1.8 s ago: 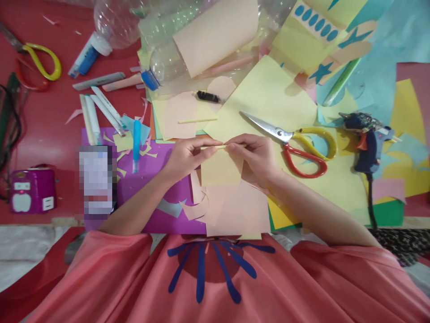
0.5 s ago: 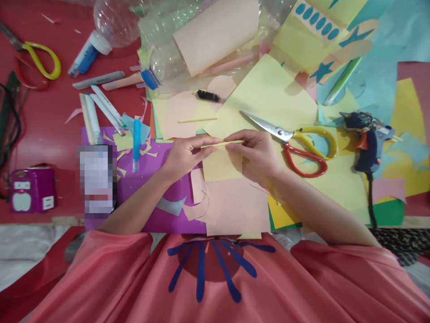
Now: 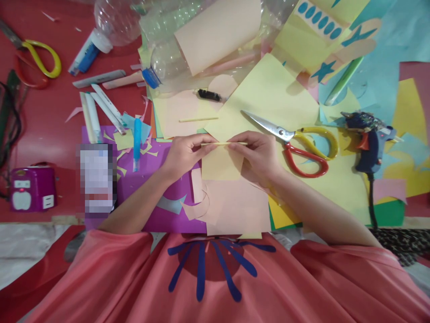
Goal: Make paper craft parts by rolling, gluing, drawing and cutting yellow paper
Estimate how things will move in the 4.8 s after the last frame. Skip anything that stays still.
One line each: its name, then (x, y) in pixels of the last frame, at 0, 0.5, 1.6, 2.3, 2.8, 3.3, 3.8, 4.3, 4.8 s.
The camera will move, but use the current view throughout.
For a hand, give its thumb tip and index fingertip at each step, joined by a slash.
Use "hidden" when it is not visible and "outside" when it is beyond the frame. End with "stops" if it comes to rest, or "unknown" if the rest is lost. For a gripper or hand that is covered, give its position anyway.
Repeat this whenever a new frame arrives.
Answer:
left hand: (219, 144)/(218, 146) (221, 144)/(220, 144) (219, 140)/(221, 140) (213, 144)/(219, 144) (219, 144)/(220, 145) (219, 145)/(221, 145) (218, 141)/(221, 141) (217, 142)/(220, 141) (215, 143)/(213, 131)

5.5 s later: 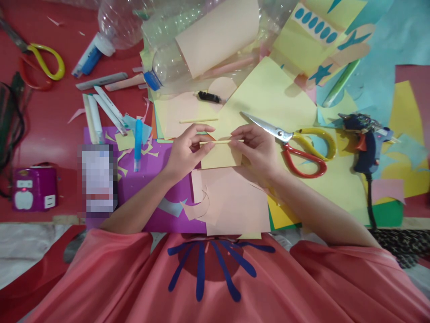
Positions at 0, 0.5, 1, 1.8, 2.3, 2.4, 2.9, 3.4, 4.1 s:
yellow paper piece rolled into a tube: (221, 151) (221, 150) (224, 151) (231, 153) (229, 154) (229, 154) (227, 155) (227, 151) (225, 151)
left hand: (216, 144)/(213, 134) (216, 146)/(216, 138) (217, 150)/(218, 140) (227, 188)/(233, 129) (228, 183)/(229, 126) (228, 182)/(228, 126) (228, 184)/(229, 130) (230, 178)/(225, 122) (228, 177)/(226, 126)
right hand: (229, 143)/(231, 137) (228, 143)/(230, 143) (228, 146)/(230, 138) (224, 144)/(235, 154) (217, 154)/(226, 158) (215, 157)/(227, 159) (218, 152)/(234, 163) (221, 149)/(241, 162) (217, 156)/(234, 166)

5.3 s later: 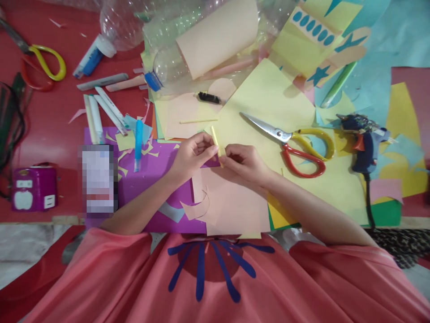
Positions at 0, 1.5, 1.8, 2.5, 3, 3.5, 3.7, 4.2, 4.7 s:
blue hot glue gun: (365, 142) (369, 140) (353, 139) (269, 130) (269, 134) (270, 135) (270, 135) (268, 136) (265, 139)
right hand: (218, 157)/(232, 166) (351, 157)/(365, 159) unknown

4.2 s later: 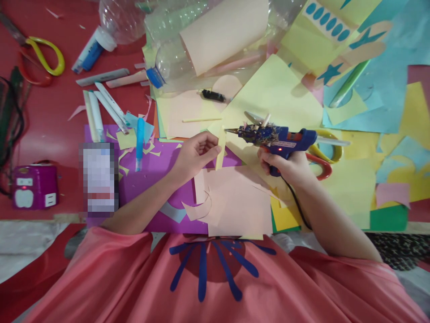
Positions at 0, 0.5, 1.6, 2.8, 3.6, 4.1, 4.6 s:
yellow paper piece rolled into a tube: (220, 147) (219, 145) (216, 141) (208, 133) (202, 127) (204, 128) (210, 134)
blue hot glue gun: (279, 141) (276, 143) (270, 150) (263, 155) (265, 152) (367, 123) (372, 139)
left hand: (226, 150)/(217, 149) (227, 147)/(214, 147) (221, 143)/(210, 143) (213, 132)/(205, 135) (206, 127)/(198, 131) (207, 125)/(198, 130) (214, 133)/(205, 137)
right hand: (259, 156)/(265, 159) (258, 159)/(265, 161) (253, 163)/(261, 165) (254, 171)/(248, 168) (250, 167)/(251, 163) (355, 124)/(344, 129) (398, 130)/(397, 144)

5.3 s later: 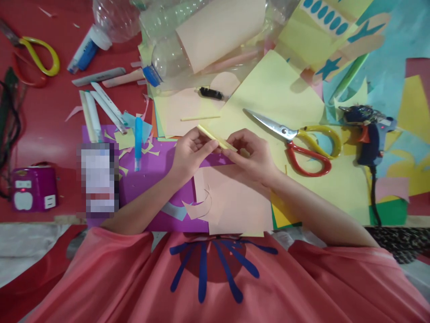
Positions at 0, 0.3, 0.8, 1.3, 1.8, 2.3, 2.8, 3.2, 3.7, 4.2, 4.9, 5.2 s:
yellow paper piece rolled into a tube: (217, 140) (219, 141) (223, 145) (225, 147) (228, 144) stops
left hand: (224, 143)/(213, 141) (228, 145)/(213, 146) (226, 150)/(218, 150) (226, 151)/(221, 154) (224, 147)/(219, 148) (223, 148)/(210, 127) (222, 148)/(210, 131) (223, 149)/(221, 135) (221, 146)/(223, 144) stops
right hand: (219, 149)/(226, 148) (221, 150)/(227, 147) (227, 147)/(231, 146) (225, 151)/(224, 150) (230, 146)/(229, 148) (231, 144)/(232, 146) (232, 143)/(232, 147) (230, 145)/(229, 146) (228, 149)/(223, 141) (230, 150)/(222, 142) (231, 145)/(221, 144) (232, 144)/(222, 141)

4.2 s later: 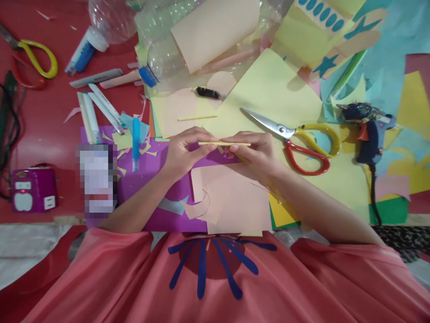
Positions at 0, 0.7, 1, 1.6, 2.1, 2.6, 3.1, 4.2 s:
yellow paper piece rolled into a tube: (224, 144) (225, 144) (224, 143) (224, 141) (229, 133) (224, 144) (223, 148) hidden
peach paper piece with rounded end: (184, 110) (184, 110) (184, 110) (184, 110) (184, 110) (184, 106) (185, 106) (224, 163)
thin yellow paper stick: (198, 118) (198, 118) (198, 118) (198, 118) (198, 118) (197, 112) (198, 113) (210, 113)
left hand: (219, 146)/(220, 144) (218, 147)/(221, 143) (218, 146)/(219, 143) (219, 143)/(214, 142) (152, 97)/(163, 128) (194, 138)/(190, 129) (190, 132)/(189, 132) (222, 158)/(219, 156)
right hand: (226, 150)/(218, 142) (227, 145)/(217, 144) (228, 144)/(218, 141) (226, 141)/(227, 146) (235, 131)/(235, 135) (226, 146)/(224, 147) (229, 142)/(225, 144) (237, 144)/(234, 153)

